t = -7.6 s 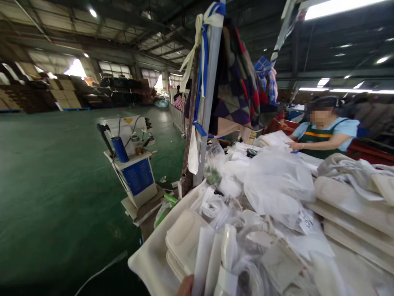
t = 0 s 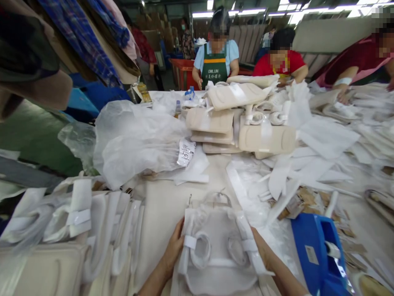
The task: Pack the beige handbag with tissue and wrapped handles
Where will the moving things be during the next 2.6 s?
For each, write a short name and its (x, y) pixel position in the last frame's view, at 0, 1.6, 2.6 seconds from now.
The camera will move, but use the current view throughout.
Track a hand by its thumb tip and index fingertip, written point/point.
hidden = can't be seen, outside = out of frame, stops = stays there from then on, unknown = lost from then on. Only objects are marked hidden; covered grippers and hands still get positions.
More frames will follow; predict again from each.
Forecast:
beige handbag with wrapped handles: (219, 261) (225, 285) outside
left hand: (187, 234)/(183, 218) (200, 240)/(194, 230) (184, 277)/(188, 274)
right hand: (238, 228)/(236, 233) (238, 236)/(235, 240) (263, 268)/(257, 262)

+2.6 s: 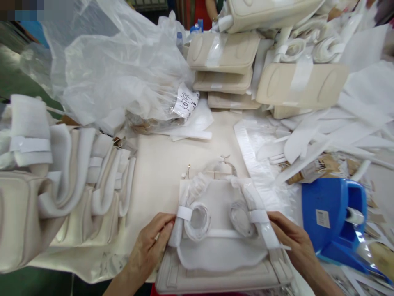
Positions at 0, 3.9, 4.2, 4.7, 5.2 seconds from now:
beige handbag with wrapped handles: (222, 245) hidden (218, 264) (220, 282) (218, 276)
thin white foam strip: (243, 240) (300, 208) (362, 199) (302, 196) (302, 196)
right hand: (265, 223)/(258, 217) (345, 281)/(336, 261) outside/(389, 253) (272, 272)/(267, 235) (266, 258)/(261, 230)

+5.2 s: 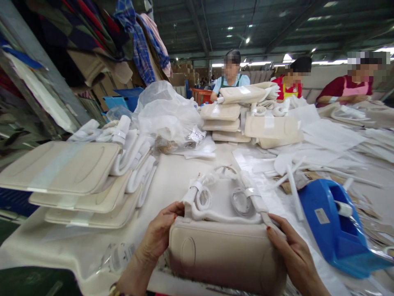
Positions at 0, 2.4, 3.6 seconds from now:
left hand: (180, 220)/(189, 207) (175, 237)/(187, 213) (199, 198)/(191, 187)
right hand: (267, 226)/(263, 216) (266, 232)/(262, 222) (226, 227)/(219, 214)

